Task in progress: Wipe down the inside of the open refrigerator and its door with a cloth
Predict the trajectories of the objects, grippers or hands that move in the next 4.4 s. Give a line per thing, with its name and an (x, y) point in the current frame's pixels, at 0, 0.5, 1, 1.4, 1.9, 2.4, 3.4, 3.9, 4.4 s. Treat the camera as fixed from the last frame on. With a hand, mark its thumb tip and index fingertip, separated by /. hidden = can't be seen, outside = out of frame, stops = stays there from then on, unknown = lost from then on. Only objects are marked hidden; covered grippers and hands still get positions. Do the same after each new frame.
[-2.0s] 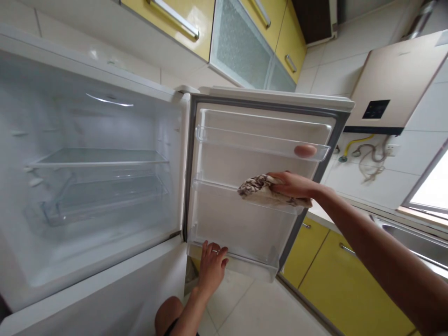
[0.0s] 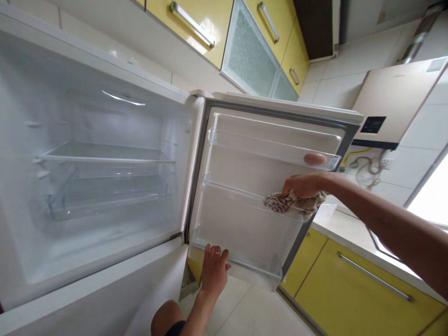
cream cloth with brown pattern: (294, 203) (258, 192) (223, 176) (230, 176) (286, 183) (264, 178) (223, 176) (227, 205) (242, 207)
white refrigerator door with clear shelves: (260, 191) (267, 193) (264, 191) (258, 190) (258, 187) (258, 188) (262, 194) (272, 194) (272, 194)
left hand: (224, 262)/(227, 254) (224, 264)/(229, 253) (224, 262)/(230, 251) (225, 261)/(228, 250) (225, 260)/(229, 250) (226, 261)/(231, 250) (225, 264)/(228, 252) (224, 269)/(227, 252) (264, 232)/(241, 200)
right hand: (302, 187)/(283, 192) (264, 187)/(253, 188) (229, 172)/(220, 166) (241, 174)/(231, 171) (301, 184)/(288, 180) (281, 181)/(267, 172) (240, 178)/(224, 175) (254, 204)/(237, 198) (258, 220)/(245, 199)

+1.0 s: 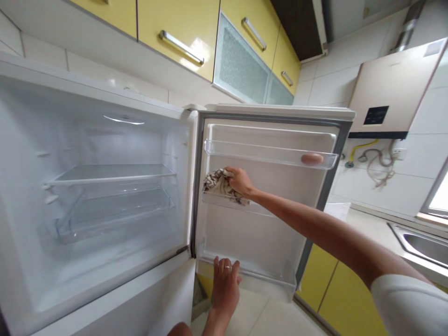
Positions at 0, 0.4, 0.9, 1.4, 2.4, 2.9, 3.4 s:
cream cloth with brown pattern: (223, 185) (230, 185) (288, 187) (265, 184) (222, 186) (224, 218) (238, 220)
left hand: (233, 276)/(239, 264) (234, 275)/(236, 263) (234, 274)/(237, 263) (235, 275)/(239, 262) (234, 278)/(236, 265) (233, 285)/(236, 265) (259, 248)/(239, 211)
right hand: (228, 180)/(219, 175) (240, 181)/(230, 179) (304, 187)/(290, 184) (282, 186)/(267, 177) (239, 186)/(223, 185) (252, 214)/(234, 210) (257, 232)/(241, 211)

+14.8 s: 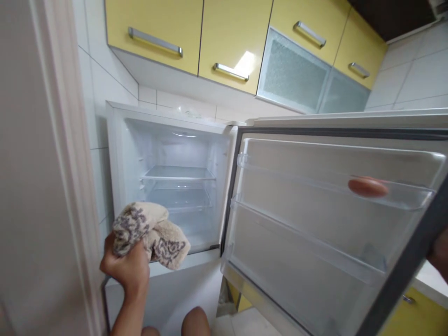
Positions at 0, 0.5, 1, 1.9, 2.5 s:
cream cloth with brown pattern: (150, 233) (144, 275) (146, 280) (143, 265) (162, 270)
left hand: (138, 231)/(129, 229) (134, 268)/(124, 270) (137, 268)/(134, 270) (115, 282)/(126, 268) (163, 267)/(164, 267)

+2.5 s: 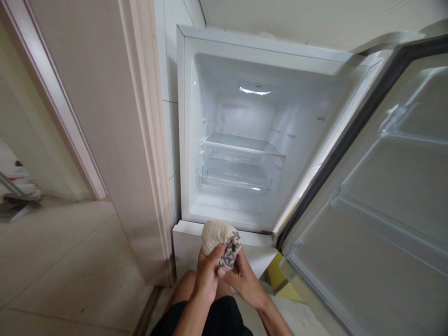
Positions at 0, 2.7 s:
cream cloth with brown pattern: (221, 242) (205, 193)
left hand: (225, 242)/(221, 237) (184, 214)/(180, 213)
right hand: (222, 265)/(224, 234) (206, 197)/(209, 195)

